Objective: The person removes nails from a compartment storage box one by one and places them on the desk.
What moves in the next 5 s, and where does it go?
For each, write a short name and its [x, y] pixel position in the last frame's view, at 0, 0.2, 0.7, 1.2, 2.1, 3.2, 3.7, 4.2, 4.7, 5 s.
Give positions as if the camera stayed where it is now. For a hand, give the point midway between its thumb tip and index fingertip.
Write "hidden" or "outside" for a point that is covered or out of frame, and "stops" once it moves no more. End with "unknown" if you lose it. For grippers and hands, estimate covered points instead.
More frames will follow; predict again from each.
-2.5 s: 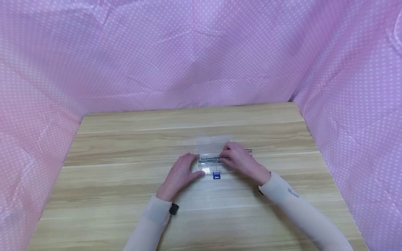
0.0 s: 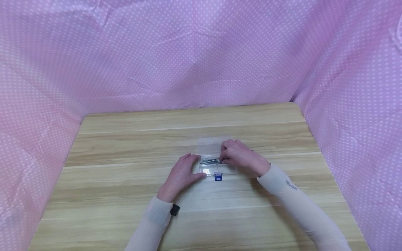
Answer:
long steel nail: hidden hidden [218, 159] [221, 158] [232, 154] [243, 154] [247, 155] stops
right hand: [221, 164] [221, 164] [221, 162] [223, 160] [232, 157] [247, 155] [251, 155] stops

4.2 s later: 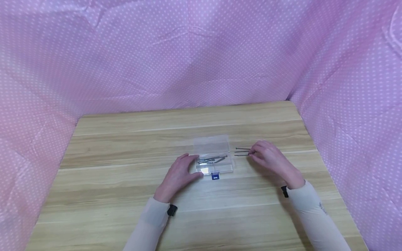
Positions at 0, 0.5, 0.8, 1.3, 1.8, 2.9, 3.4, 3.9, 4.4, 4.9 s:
right hand: [250, 156] [249, 157] [248, 157] [248, 157] [248, 157] [247, 159] [247, 158] [243, 157] [238, 157] [229, 159]

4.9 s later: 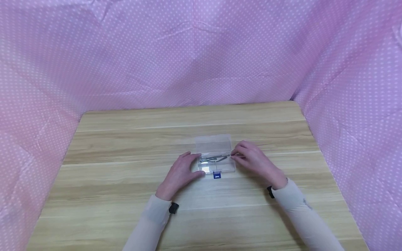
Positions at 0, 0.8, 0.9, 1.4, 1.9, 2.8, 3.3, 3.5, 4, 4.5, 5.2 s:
right hand: [232, 158] [222, 159] [221, 159] [220, 160] [219, 162] [220, 162] [220, 162] [220, 162] [221, 160] [222, 158] [227, 156]

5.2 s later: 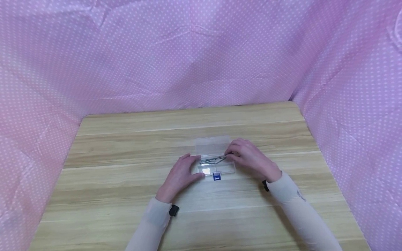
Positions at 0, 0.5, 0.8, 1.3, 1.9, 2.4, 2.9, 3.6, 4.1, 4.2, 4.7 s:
long steel nail: [225, 156] [230, 154] [234, 153] [241, 153] [245, 154] [247, 157] [247, 161] stops
right hand: [226, 158] [231, 156] [234, 156] [241, 155] [247, 156] [250, 158] [249, 162] stops

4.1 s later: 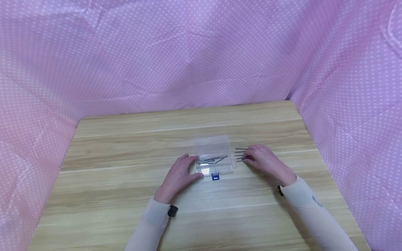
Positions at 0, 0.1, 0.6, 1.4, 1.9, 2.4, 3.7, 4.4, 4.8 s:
right hand: [243, 162] [243, 162] [244, 161] [237, 159] [230, 160] [223, 161] [218, 163] stops

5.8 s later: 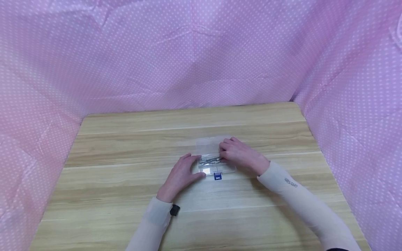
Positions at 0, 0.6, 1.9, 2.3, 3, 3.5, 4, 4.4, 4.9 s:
long steel nail: hidden hidden hidden hidden hidden [215, 160] [217, 159] [220, 158] [223, 157]

